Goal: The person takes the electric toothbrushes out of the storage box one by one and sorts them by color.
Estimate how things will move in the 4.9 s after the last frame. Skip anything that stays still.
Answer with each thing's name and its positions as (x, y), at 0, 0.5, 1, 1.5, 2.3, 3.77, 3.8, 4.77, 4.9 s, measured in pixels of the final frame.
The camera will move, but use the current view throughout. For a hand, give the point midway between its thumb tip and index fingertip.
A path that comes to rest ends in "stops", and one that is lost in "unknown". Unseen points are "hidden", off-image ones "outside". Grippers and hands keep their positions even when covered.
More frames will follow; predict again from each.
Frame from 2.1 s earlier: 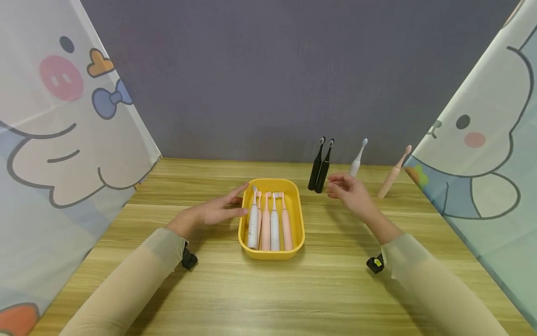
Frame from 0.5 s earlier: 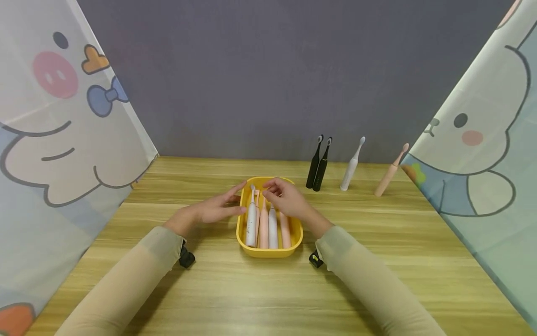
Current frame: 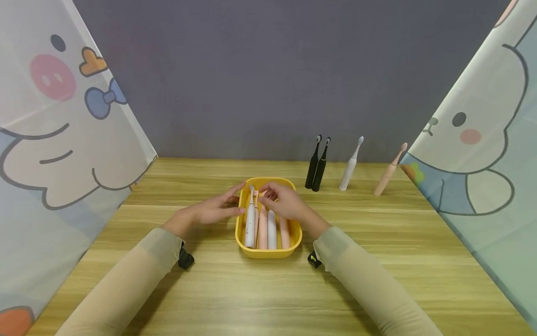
white electric toothbrush: (250, 220) (250, 220) (250, 220) (250, 221) (251, 220) (258, 212) (258, 212) (259, 217) (259, 217)
right hand: (257, 197) (253, 201) (251, 193) (246, 198) (244, 201) (253, 188) (253, 189) (253, 200) (254, 200)

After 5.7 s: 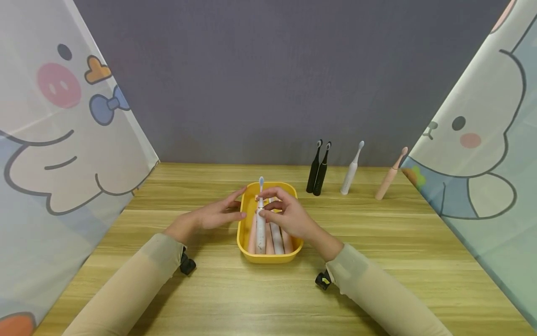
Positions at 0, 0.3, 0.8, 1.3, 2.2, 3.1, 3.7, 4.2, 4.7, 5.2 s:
white electric toothbrush: (261, 221) (261, 222) (262, 222) (260, 222) (260, 221) (308, 185) (343, 182) (361, 183) (366, 178) (364, 176)
right hand: (258, 207) (260, 210) (258, 214) (256, 222) (255, 220) (308, 181) (344, 180) (364, 179) (371, 175) (369, 172)

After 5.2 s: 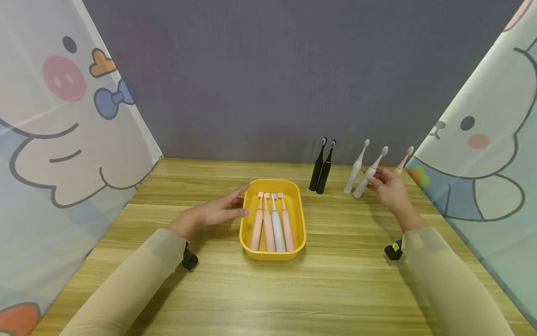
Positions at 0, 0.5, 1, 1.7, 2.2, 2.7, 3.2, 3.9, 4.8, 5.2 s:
right hand: (373, 172) (372, 170) (370, 169) (369, 170) (368, 170) (374, 173) (372, 182) (328, 186) (275, 189) (267, 193)

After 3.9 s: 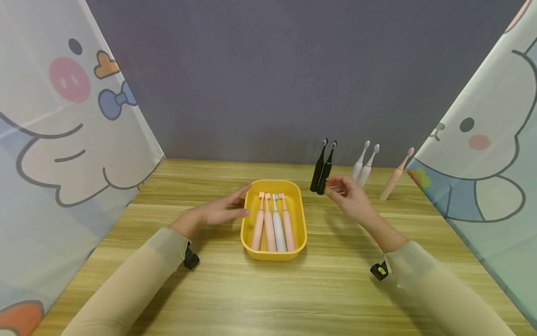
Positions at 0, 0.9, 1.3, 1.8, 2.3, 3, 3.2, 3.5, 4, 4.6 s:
right hand: (329, 186) (277, 189) (268, 193) (263, 207) (263, 210) stops

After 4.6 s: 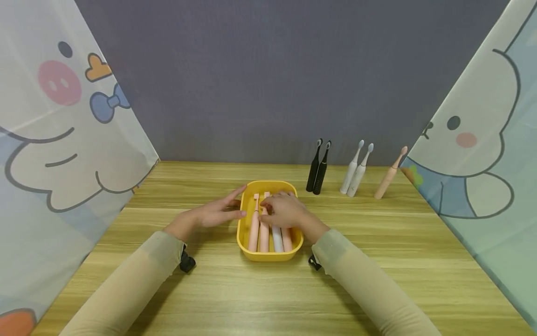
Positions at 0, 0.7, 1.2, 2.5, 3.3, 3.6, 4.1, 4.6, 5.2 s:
pink electric toothbrush: (264, 226) (265, 216) (264, 209) (264, 201) (265, 202) (265, 201) (263, 201) (266, 195) (306, 177)
right hand: (258, 213) (256, 199) (255, 194) (261, 193) (258, 197) (257, 196) (258, 197) (262, 191) (306, 175)

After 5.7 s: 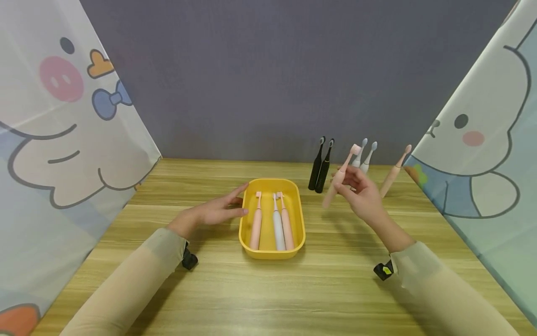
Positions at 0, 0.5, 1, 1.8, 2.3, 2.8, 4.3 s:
pink electric toothbrush: (337, 180) (361, 190) (389, 189) (405, 183) (405, 179) stops
right hand: (339, 178) (364, 188) (395, 189) (413, 180) (413, 176) (411, 176) (409, 177)

